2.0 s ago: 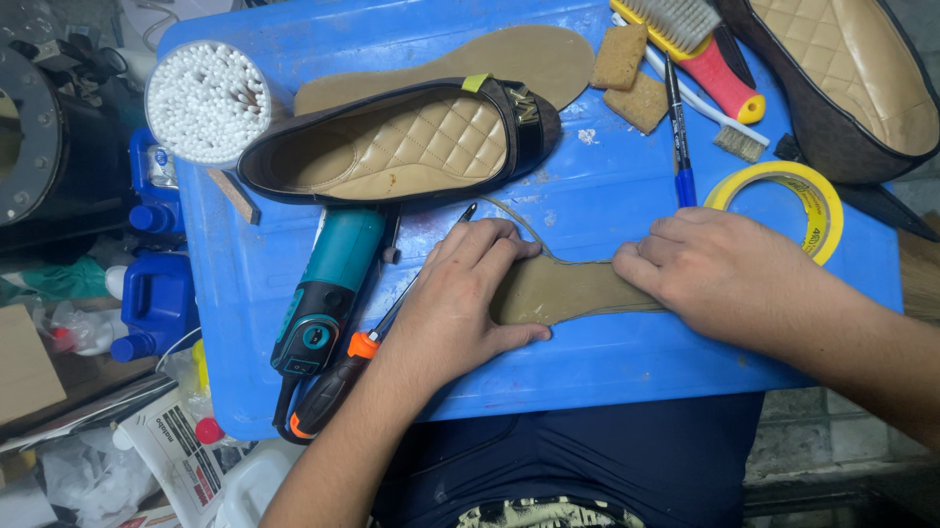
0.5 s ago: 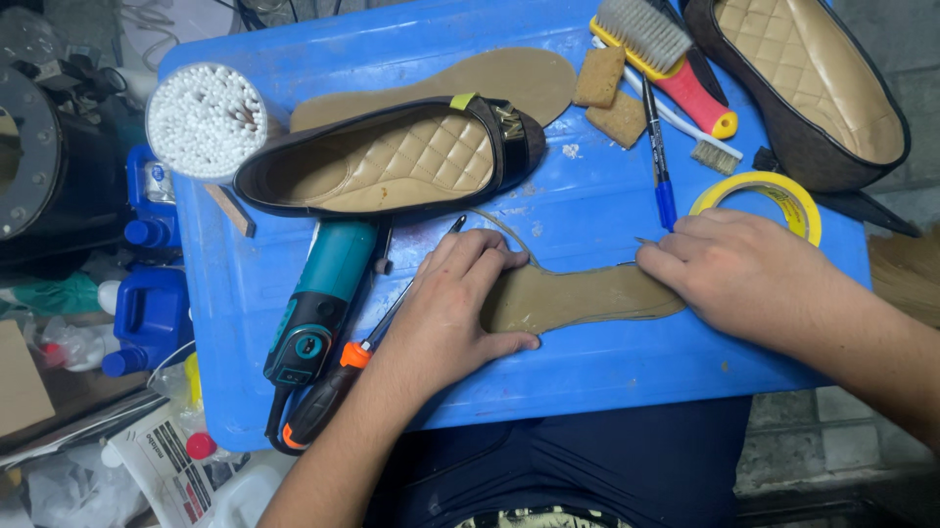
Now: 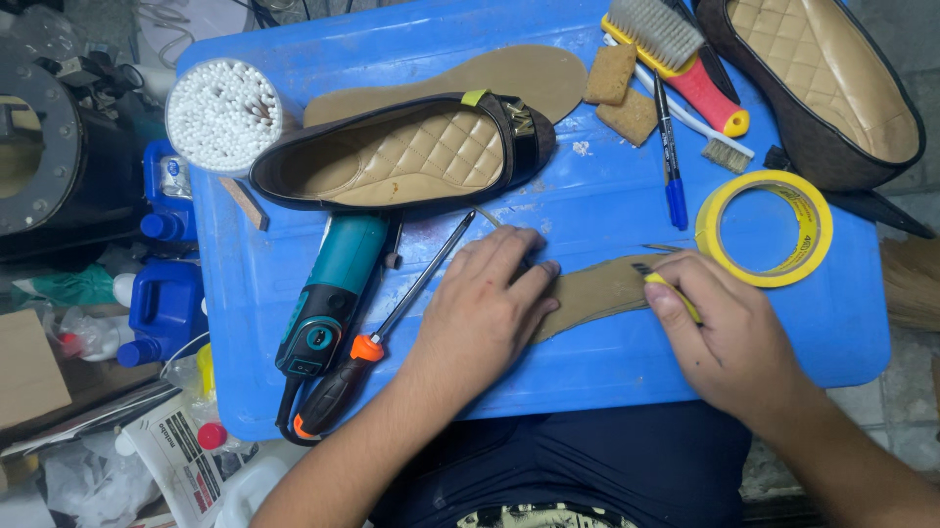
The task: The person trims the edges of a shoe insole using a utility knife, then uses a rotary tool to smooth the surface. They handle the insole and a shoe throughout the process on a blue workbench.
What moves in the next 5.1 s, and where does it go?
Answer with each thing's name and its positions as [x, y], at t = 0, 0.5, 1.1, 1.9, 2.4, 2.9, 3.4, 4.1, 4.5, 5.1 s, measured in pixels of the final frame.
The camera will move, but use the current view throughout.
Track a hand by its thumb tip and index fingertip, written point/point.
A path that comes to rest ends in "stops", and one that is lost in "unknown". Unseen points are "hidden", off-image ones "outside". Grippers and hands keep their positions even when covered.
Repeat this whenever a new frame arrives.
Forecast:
tan insole with rough-cut edges: [576, 298] [584, 274] [559, 225] [553, 260] [547, 263] [536, 256] [532, 263] [582, 228] [574, 262] [581, 240]
yellow utility knife: [668, 292] [663, 309] [634, 190] [646, 182] [640, 184] [641, 198] [605, 222] [663, 206] [636, 222] [659, 190]
long thin tan strip of insole trim: hidden hidden hidden hidden hidden [492, 252] [509, 286] [538, 342] [589, 369] [537, 345]
left hand: [555, 307]/[552, 266] [566, 295]/[536, 287] [533, 237]/[550, 237] [548, 246]/[540, 239] [532, 227]/[534, 228] [471, 194]/[486, 202] [478, 202]/[489, 208] [570, 277]/[560, 266] [593, 316]/[572, 324] [586, 299]/[577, 300]
right hand: [653, 287]/[654, 286] [607, 320]/[627, 313] [577, 229]/[626, 205] [582, 210]/[637, 189] [592, 217]/[629, 191] [611, 218]/[631, 197] [540, 270]/[572, 197] [588, 229]/[647, 211] [580, 249]/[625, 223] [594, 184]/[638, 198]

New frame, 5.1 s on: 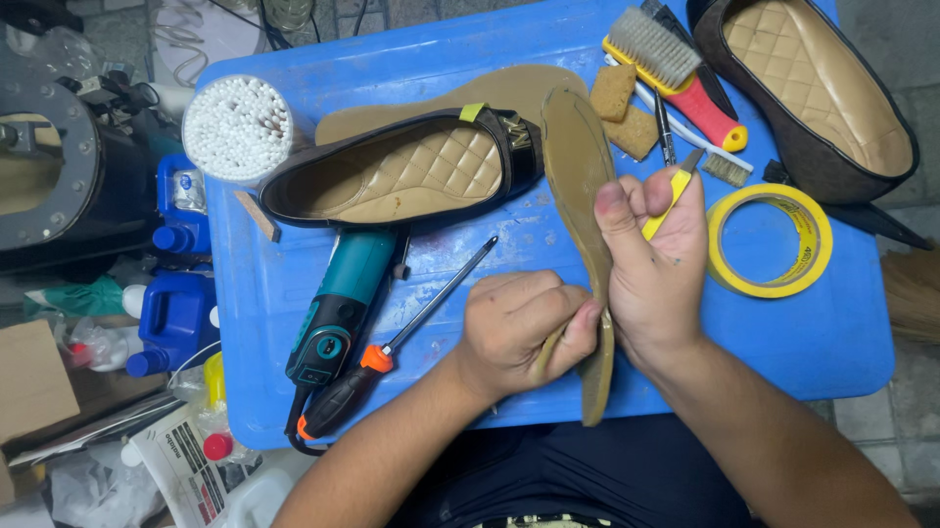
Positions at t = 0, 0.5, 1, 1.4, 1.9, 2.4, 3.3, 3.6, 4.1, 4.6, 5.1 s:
tan insole with rough-cut edges: [592, 246] [607, 199] [574, 283] [553, 290] [545, 208] [519, 176] [267, 276] [229, 283] [225, 281] [255, 284] [411, 376]
yellow utility knife: [670, 198] [697, 147] [598, 210] [649, 215] [751, 186] [589, 243] [620, 234] stops
teal and black rotary tool: [342, 301] [342, 301] [342, 301] [342, 301] [342, 301] [342, 301] [406, 276] [384, 286] [344, 325] [407, 429] [686, 303]
long thin tan strip of insole trim: [548, 349] [510, 350] [533, 270] stops
left hand: [596, 305]/[588, 305] [554, 295]/[533, 313] [554, 273]/[494, 186] [469, 330]/[476, 319] [543, 251]/[551, 223] [516, 224]/[513, 177] [284, 270]/[272, 241] [233, 264]/[230, 241] [241, 258]/[223, 239] [275, 277]/[220, 249] [416, 367]/[411, 334]
right hand: [605, 192]/[648, 206] [646, 147]/[666, 169] [585, 231]/[582, 238] [625, 297]/[649, 234] [668, 259]/[726, 202] [580, 259]/[585, 244] [380, 276]/[396, 237] [371, 270]/[378, 252] [355, 314]/[357, 283] [466, 446]/[420, 325] [760, 280]/[632, 245]

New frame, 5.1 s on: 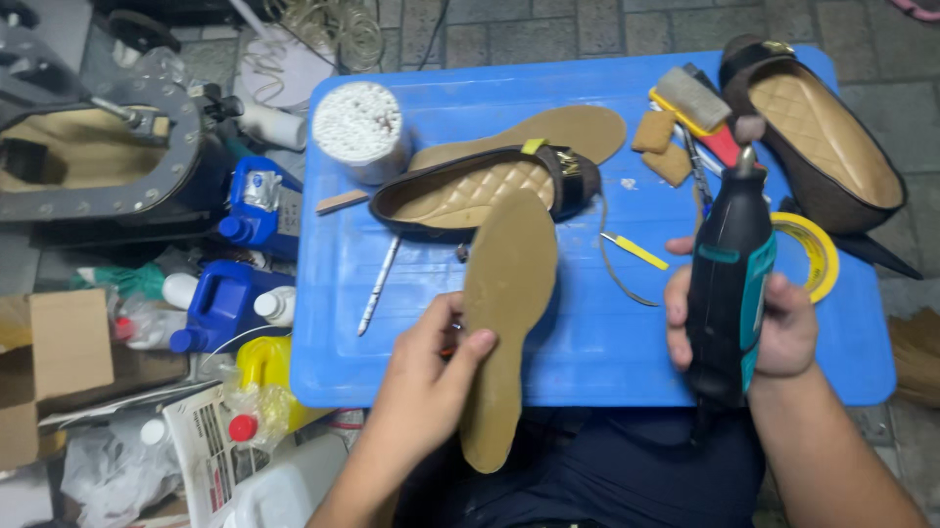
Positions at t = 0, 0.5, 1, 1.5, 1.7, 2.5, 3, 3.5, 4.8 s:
tan insole with rough-cut edges: [504, 315] [594, 272] [594, 272] [648, 265] [626, 291] [628, 309] [621, 311] [618, 312] [611, 310]
teal and black rotary tool: [730, 279] [694, 220] [720, 226] [869, 253] [885, 293] [795, 310] [782, 309] [775, 309] [762, 302]
left hand: [485, 333]/[479, 309] [627, 334]/[598, 278] [676, 343]/[642, 270] [648, 261]/[624, 195] [651, 239]/[644, 216] [648, 260]/[660, 276] [647, 258]/[659, 276] [641, 256]/[659, 274] [636, 248]/[659, 263]
right hand: [786, 274]/[674, 251] [737, 178]/[643, 180] [745, 199]/[675, 194] [871, 252]/[795, 205] [830, 336]/[818, 266] [753, 365]/[743, 285] [733, 361]/[728, 281] [734, 362]/[731, 283] [713, 356]/[713, 278]

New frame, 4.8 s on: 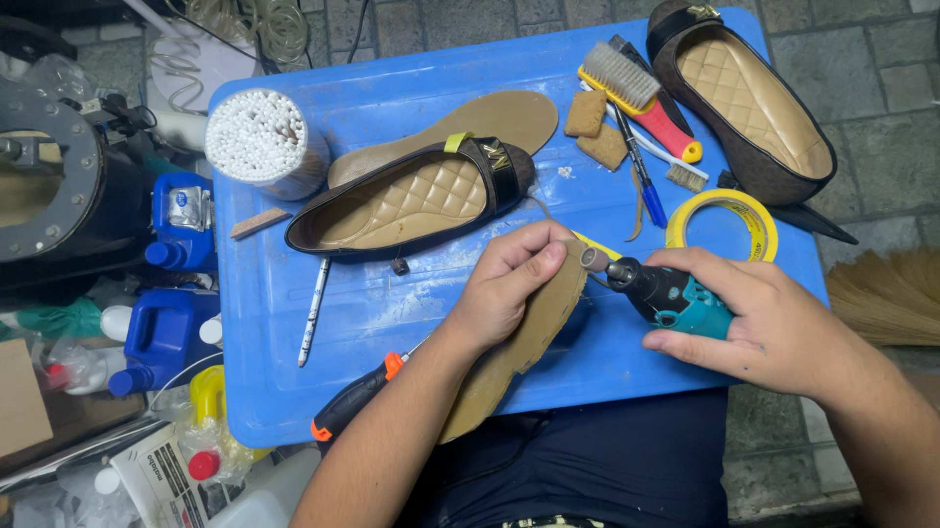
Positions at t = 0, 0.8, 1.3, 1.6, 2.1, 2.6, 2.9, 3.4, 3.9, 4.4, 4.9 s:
tan insole with rough-cut edges: [521, 334] [518, 330] [521, 322] [521, 320] [559, 301] [536, 294] [537, 302] stops
teal and black rotary tool: [683, 299] [653, 346] [633, 359] [626, 363] [734, 312] [709, 306] [690, 286] [655, 285] [643, 297] [639, 297] [643, 289]
left hand: [559, 248]/[587, 259] [549, 232]/[570, 248] [546, 224]/[562, 242] [540, 213]/[557, 232] [555, 253]/[566, 219] [541, 227]/[541, 186] [546, 228]/[548, 180] [540, 227]/[541, 185] stops
right hand: [649, 350]/[644, 267] [621, 389]/[616, 308] [609, 397]/[603, 323] [607, 398]/[602, 328] [700, 354]/[707, 265] [670, 337]/[686, 255] [651, 318]/[669, 241] [619, 314]/[637, 247] [611, 324]/[629, 255] [609, 323]/[628, 256] [614, 315]/[632, 249]

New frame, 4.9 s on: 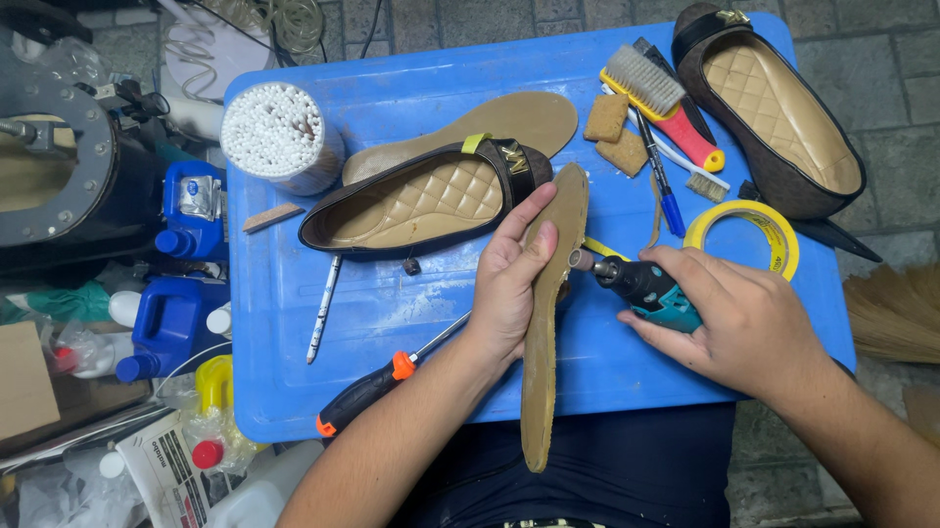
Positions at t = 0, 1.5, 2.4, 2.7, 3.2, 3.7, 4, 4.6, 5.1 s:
tan insole with rough-cut edges: [545, 308] [559, 307] [551, 274] [551, 274] [551, 274] [571, 290] [562, 291] [547, 293] [544, 299]
teal and black rotary tool: [661, 296] [751, 245] [663, 218] [660, 216] [670, 215] [797, 235] [767, 269] [672, 279] [656, 288]
left hand: [551, 226]/[556, 189] [581, 242]/[565, 201] [648, 329]/[618, 278] [649, 324]/[612, 278] [653, 323]/[622, 283] [611, 283]/[534, 224] [581, 234]/[549, 229] [531, 209]/[558, 222] [528, 210]/[563, 230]
right hand: [629, 322]/[651, 256] [701, 264]/[727, 199] [657, 175]/[659, 146] [656, 173]/[658, 155] [663, 176]/[666, 157] [746, 272]/[768, 190] [718, 302]/[741, 218] [637, 308]/[658, 233] [626, 317]/[644, 247]

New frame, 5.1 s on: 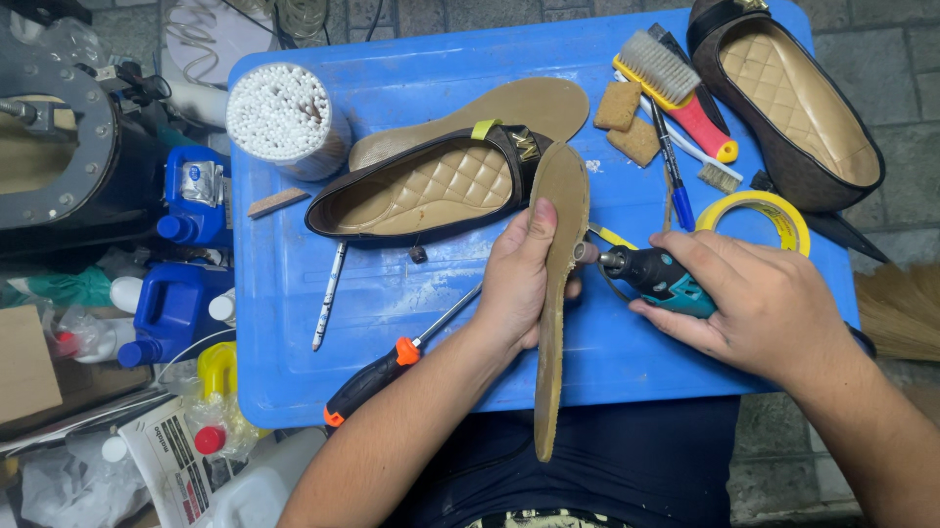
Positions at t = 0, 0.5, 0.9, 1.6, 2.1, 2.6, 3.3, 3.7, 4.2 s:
tan insole with rough-cut edges: [555, 290] [552, 291] [552, 292] [554, 289] [554, 289] [551, 282] [579, 239] [570, 245] [571, 240]
teal and black rotary tool: [671, 282] [656, 296] [658, 300] [661, 297] [657, 313] [668, 318] [704, 313] [668, 308] [660, 308]
left hand: [541, 199]/[575, 221] [535, 198]/[565, 220] [536, 197]/[565, 220] [539, 198]/[566, 216] [543, 197]/[567, 219] [531, 185]/[563, 206] [544, 214]/[558, 188] stops
right hand: [640, 310]/[660, 239] [630, 323]/[648, 256] [633, 328]/[649, 259] [633, 329]/[649, 260] [631, 343]/[643, 277] [639, 346]/[654, 280] [665, 346]/[683, 267] [636, 338]/[655, 266] [631, 338]/[647, 268]

